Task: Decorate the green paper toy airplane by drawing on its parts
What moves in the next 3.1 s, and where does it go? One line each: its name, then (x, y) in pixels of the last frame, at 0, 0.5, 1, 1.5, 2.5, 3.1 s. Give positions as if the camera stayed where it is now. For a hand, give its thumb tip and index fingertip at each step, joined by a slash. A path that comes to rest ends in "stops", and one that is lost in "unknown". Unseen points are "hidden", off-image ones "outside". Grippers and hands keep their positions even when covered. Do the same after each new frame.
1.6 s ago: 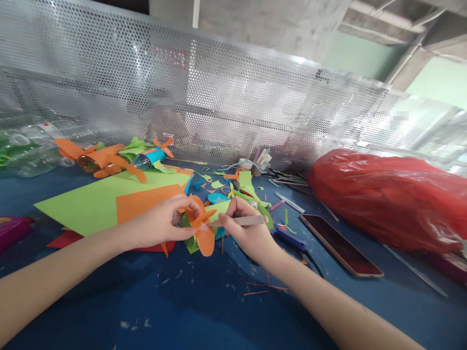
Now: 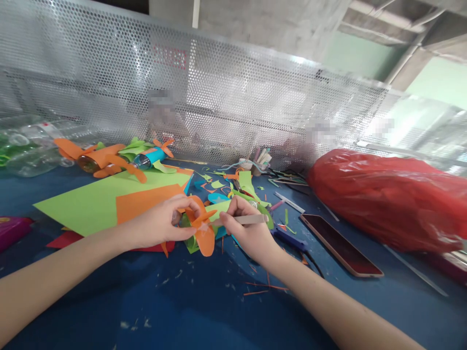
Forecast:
white marker pen: (241, 221) (241, 220) (240, 221) (244, 233) (238, 229) (238, 230)
right hand: (218, 213)/(232, 220) (217, 213)/(232, 220) (216, 214)/(231, 221) (215, 225)/(230, 227) (209, 221)/(228, 227) (210, 221)/(228, 227)

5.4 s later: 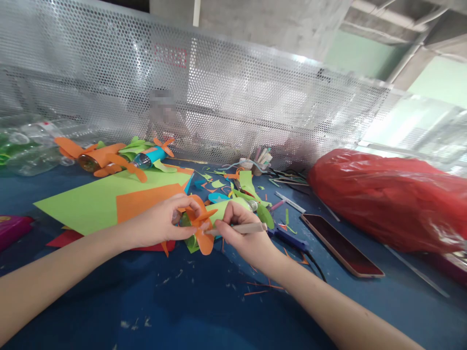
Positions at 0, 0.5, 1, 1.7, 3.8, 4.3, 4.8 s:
right hand: (209, 222)/(229, 227) (209, 223)/(228, 227) (210, 220)/(229, 226) (217, 214)/(233, 225) (212, 215)/(232, 224) (211, 214)/(230, 223) (215, 216)/(232, 223)

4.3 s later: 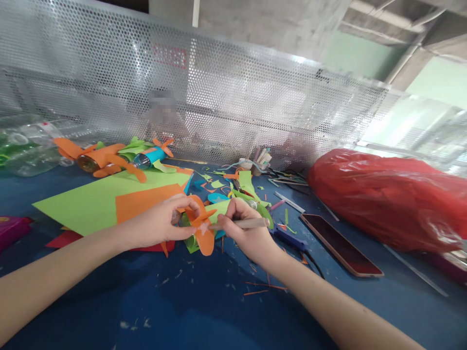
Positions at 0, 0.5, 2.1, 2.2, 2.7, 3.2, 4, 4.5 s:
green paper toy airplane with orange tail and blue wings: (212, 216) (212, 216) (214, 208) (214, 206) (214, 189) (214, 187) (205, 193) (192, 218)
white marker pen: (240, 225) (240, 225) (243, 227) (243, 227) (244, 221) (252, 206) (258, 202) (251, 201)
left hand: (199, 228)/(197, 220) (201, 228)/(197, 220) (195, 217)/(193, 190) (195, 220)/(195, 191) (197, 211)/(191, 179) (205, 231)/(205, 188) (196, 203)/(188, 180) (199, 224)/(193, 201)
right hand: (210, 214)/(229, 223) (214, 216)/(231, 223) (225, 208)/(226, 214) (226, 209)/(227, 213) (226, 213)/(232, 203) (233, 196)/(242, 197) (241, 197)/(250, 189) (234, 198)/(238, 201)

